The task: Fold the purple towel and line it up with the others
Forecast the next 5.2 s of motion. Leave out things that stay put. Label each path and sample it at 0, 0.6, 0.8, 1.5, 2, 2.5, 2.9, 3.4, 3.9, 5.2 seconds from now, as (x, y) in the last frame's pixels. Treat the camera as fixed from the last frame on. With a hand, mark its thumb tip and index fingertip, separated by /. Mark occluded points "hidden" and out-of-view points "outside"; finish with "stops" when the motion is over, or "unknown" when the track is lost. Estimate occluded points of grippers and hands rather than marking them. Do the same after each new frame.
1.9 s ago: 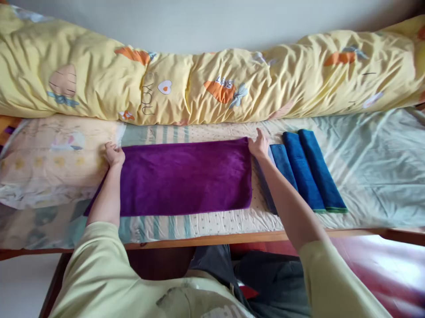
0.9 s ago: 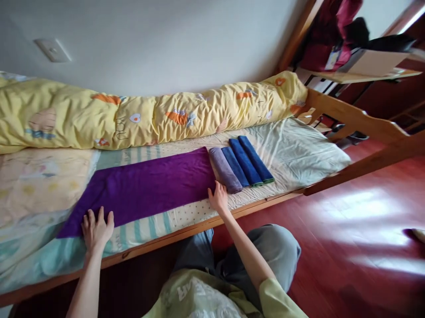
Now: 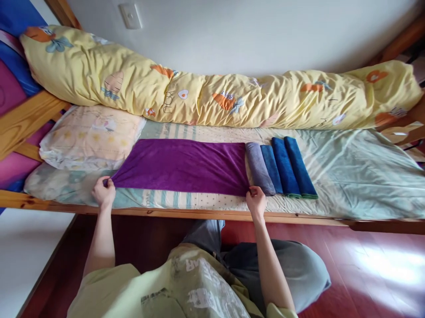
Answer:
purple towel: (186, 165) (186, 170) (186, 170) (190, 171) (193, 170) (188, 167) stops
right hand: (249, 192)/(249, 189) (191, 153)/(193, 147) (211, 149)/(214, 143) (240, 147)/(239, 146) (241, 137)/(239, 140) (224, 155)/(226, 148) (228, 176)/(231, 165) (231, 184)/(235, 174) (206, 147)/(203, 145) (193, 145)/(191, 145)

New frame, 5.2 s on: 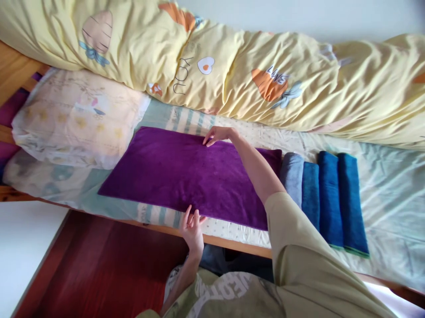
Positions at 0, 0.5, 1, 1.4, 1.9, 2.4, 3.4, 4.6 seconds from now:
purple towel: (196, 175) (196, 178) (220, 113) (239, 130) (257, 110) (267, 109) (211, 192) (209, 190)
left hand: (198, 211)/(191, 205) (147, 199)/(139, 189) outside outside outside outside (159, 220)/(159, 210) (186, 149)/(187, 148)
right hand: (207, 147)/(204, 144) (223, 126)/(222, 118) outside outside outside outside (250, 244)/(251, 234) (247, 167)/(248, 167)

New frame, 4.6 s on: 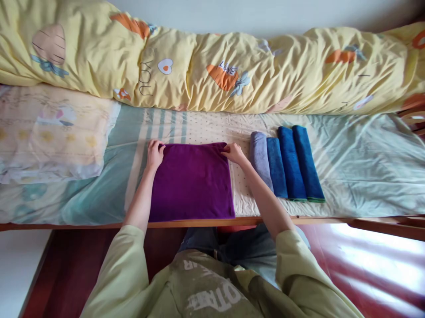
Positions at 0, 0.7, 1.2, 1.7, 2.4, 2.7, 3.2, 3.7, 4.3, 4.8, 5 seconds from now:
left hand: (163, 146)/(164, 146) (164, 147)/(166, 144) (162, 148)/(161, 145) (161, 142)/(160, 142) (174, 157)/(172, 154) (179, 170)/(185, 168) (165, 155)/(168, 154) (180, 167)/(182, 157) (163, 148)/(164, 148) (178, 163)/(180, 161) (158, 148)/(159, 148)
right hand: (222, 153)/(222, 152) (225, 143)/(224, 143) stops

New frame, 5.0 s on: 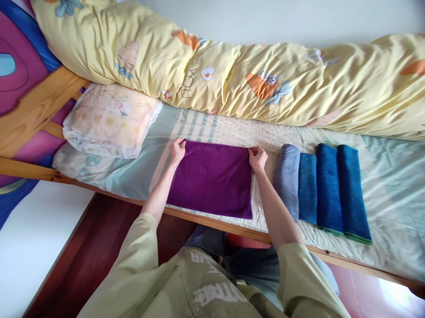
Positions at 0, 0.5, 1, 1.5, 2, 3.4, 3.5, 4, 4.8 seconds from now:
left hand: (186, 143)/(187, 143) (178, 175)/(173, 168) (172, 199)/(170, 197) (166, 203)/(160, 204) (167, 212)/(163, 212) (188, 156)/(189, 155) (186, 156)/(188, 157) (185, 156)/(186, 157) (194, 137)/(191, 131)
right hand: (249, 150)/(249, 150) (247, 189)/(249, 187) (247, 213)/(251, 214) (254, 218)/(257, 215) (253, 223)/(256, 218) (245, 155)/(247, 158) (245, 155)/(247, 158) (243, 154)/(246, 158) (250, 147)/(253, 142)

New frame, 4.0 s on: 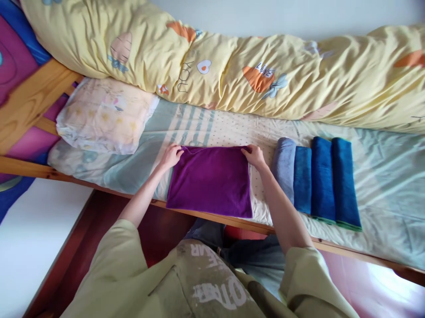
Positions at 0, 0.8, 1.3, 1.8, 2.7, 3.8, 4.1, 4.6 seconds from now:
purple towel: (211, 180) (213, 167) (213, 167) (213, 167) (212, 167) (211, 167) (211, 167) (211, 161)
left hand: (182, 151)/(184, 152) (191, 132)/(188, 126) (205, 152)/(205, 142) (192, 165)/(191, 155) (175, 188)/(172, 179) (169, 193)/(180, 184) (168, 189)/(178, 183) (175, 172)/(174, 171)
right hand: (241, 148)/(243, 152) (247, 141)/(250, 136) (222, 157)/(223, 146) (231, 173)/(234, 163) (244, 203)/(247, 194) (242, 207)/(231, 197) (244, 206)/(234, 197) (247, 182)/(245, 182)

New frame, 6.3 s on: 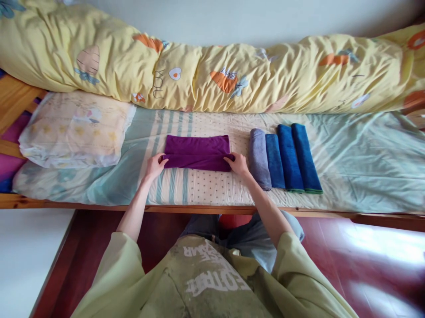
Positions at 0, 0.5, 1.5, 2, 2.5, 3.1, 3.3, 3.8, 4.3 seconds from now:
purple towel: (197, 153) (197, 154) (197, 153) (198, 150) (198, 150) (197, 148) (197, 148) (196, 140) (197, 140)
left hand: (167, 159)/(166, 156) (176, 166)/(178, 162) (174, 168)/(179, 161) (168, 156)/(174, 153) (171, 147)/(172, 145) (189, 159)/(191, 149) (185, 156)/(188, 147) (180, 137)/(178, 135) (193, 146)/(196, 135)
right hand: (225, 158)/(226, 157) (224, 163)/(225, 155) (222, 170)/(216, 166) (232, 161)/(220, 155) (224, 148)/(227, 149) (215, 160)/(212, 149) (220, 155)/(214, 147) (219, 138)/(221, 135) (214, 145)/(208, 136)

